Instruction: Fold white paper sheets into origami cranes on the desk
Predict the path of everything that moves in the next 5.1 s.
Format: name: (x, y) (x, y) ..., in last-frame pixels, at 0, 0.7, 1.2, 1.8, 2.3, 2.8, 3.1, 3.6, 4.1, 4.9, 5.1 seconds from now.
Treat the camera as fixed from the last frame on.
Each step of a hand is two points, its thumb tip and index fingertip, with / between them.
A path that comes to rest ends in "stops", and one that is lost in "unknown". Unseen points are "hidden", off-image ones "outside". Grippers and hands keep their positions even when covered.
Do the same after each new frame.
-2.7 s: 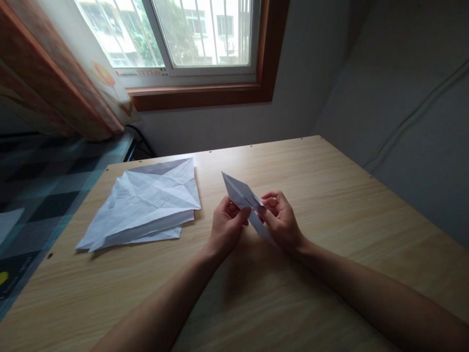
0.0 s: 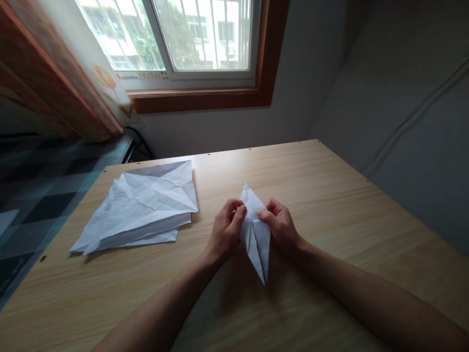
creased white paper sheet: (255, 228) (256, 223) (254, 220) (251, 206) (250, 208) (246, 212) (245, 205) (253, 205) (248, 207) (253, 209) (254, 207)
left hand: (246, 206)/(244, 213) (255, 216)/(238, 216) (251, 213)/(235, 215) (244, 214)/(246, 211) (252, 217)/(247, 201) (240, 204)/(236, 210) (234, 213)/(228, 188) (248, 217)/(248, 199) (253, 217)/(245, 196) (238, 212)/(237, 201) (258, 223)/(244, 208)
right hand: (257, 211)/(269, 217) (258, 215)/(260, 208) (257, 212)/(268, 211) (262, 205)/(263, 203) (256, 210)/(257, 198) (257, 211)/(252, 200) (253, 215)/(257, 194) (268, 199)/(253, 194) (250, 231)/(250, 194) (273, 203)/(269, 202) (275, 204)/(271, 205)

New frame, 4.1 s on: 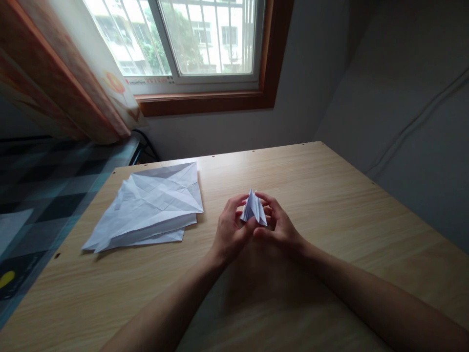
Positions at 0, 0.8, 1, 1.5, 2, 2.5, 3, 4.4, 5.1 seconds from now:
creased white paper sheet: (253, 208) (258, 209) (258, 208) (258, 207) (255, 199) (247, 200) (261, 196) (259, 208) (253, 190)
left hand: (258, 218)/(250, 197) (243, 213)/(242, 202) (262, 224)/(249, 209) (253, 222)/(251, 217) (244, 216)/(246, 222) (253, 234)/(253, 229) (240, 203)/(240, 201) (249, 220)/(232, 196) (219, 197)/(222, 205)
right hand: (256, 231)/(255, 195) (278, 204)/(274, 203) (280, 206)/(276, 206) (280, 207)/(270, 209) (283, 202)/(273, 201) (265, 207)/(266, 196) (283, 190)/(284, 198) (274, 221)/(273, 191) (308, 188)/(287, 183)

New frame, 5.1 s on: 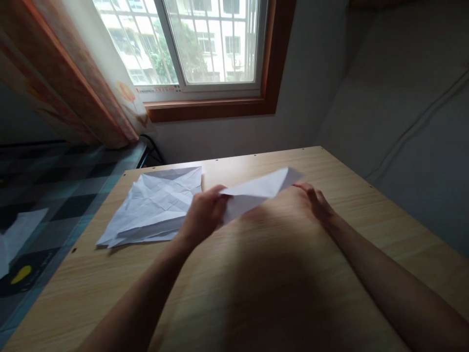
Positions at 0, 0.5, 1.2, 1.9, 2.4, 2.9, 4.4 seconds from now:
creased white paper sheet: (255, 192) (165, 196) (158, 197) (152, 197) (152, 197) (152, 197) (253, 224)
stack of creased white paper: (156, 205) (161, 213) (153, 206) (152, 201) stops
left hand: (223, 198)/(225, 205) (144, 195)/(127, 187) (181, 200)/(181, 187) (209, 255)/(188, 167) unknown
right hand: (307, 190)/(288, 185) (295, 192)/(286, 188) (285, 198)/(282, 193) (388, 188)/(328, 155) (294, 302)/(268, 235) (290, 253)/(290, 254) (273, 263)/(264, 207)

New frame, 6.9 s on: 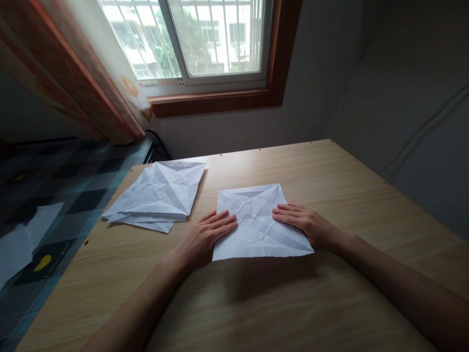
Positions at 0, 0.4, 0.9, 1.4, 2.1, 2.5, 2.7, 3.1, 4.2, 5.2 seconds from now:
creased white paper sheet: (255, 223) (256, 212) (253, 210) (250, 209) (248, 216) (249, 214) (249, 209) (244, 206) (247, 208) (255, 215)
left hand: (220, 242)/(240, 226) (224, 225)/(224, 224) (254, 226)/(248, 195) (246, 222)/(238, 197) (263, 247)/(264, 220) (254, 233)/(255, 231) (246, 230)/(245, 236) (249, 226)/(243, 230) (247, 231)/(254, 226) (239, 214)/(238, 202)
right hand: (290, 233)/(272, 219) (289, 215)/(287, 196) (256, 217)/(255, 187) (263, 225)/(259, 196) (277, 238)/(272, 228) (278, 237)/(279, 242) (270, 241)/(261, 233) (272, 223)/(269, 221) (288, 221)/(278, 221) (280, 231)/(270, 230)

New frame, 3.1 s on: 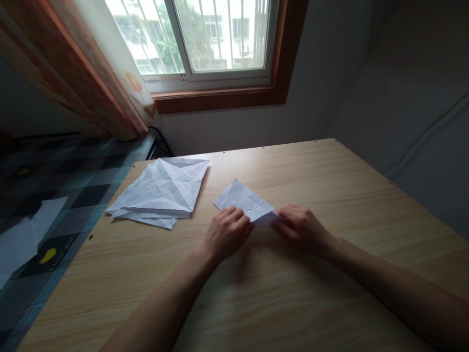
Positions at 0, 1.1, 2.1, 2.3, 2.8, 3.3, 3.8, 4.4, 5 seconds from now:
creased white paper sheet: (248, 204) (250, 206) (258, 213) (260, 218) (254, 214) (255, 213) (259, 214) (250, 206) (249, 201)
left hand: (252, 224)/(245, 228) (250, 229)/(257, 224) (242, 212)/(241, 200) (253, 222)/(256, 204) (252, 221)/(252, 202) (255, 226)/(254, 201) (262, 241)/(264, 213) (255, 223)/(259, 218) (236, 195)/(233, 195)
right hand: (275, 221)/(272, 220) (291, 220)/(281, 220) (283, 229)/(273, 228) (284, 232)/(273, 232) (279, 218)/(266, 206) (267, 213)/(256, 204) (291, 212)/(278, 205) (278, 214)/(270, 215) (252, 205)/(251, 202)

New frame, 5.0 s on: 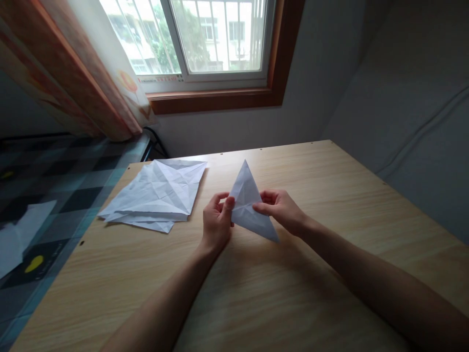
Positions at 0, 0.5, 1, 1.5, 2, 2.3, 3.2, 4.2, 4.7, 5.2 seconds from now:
creased white paper sheet: (248, 203) (250, 212) (251, 210) (258, 211) (258, 213) (256, 224) (255, 224) (253, 210) (253, 208) (253, 213)
left hand: (235, 197)/(232, 197) (266, 226)/(249, 192) unknown
right hand: (252, 206)/(250, 204) (250, 212)/(255, 206) (248, 216)/(249, 194) (260, 209)/(259, 198) (265, 204)/(261, 201) (268, 214)/(252, 211) (265, 249)/(264, 212) (269, 224)/(263, 227) (272, 220)/(270, 225) (271, 220)/(271, 224)

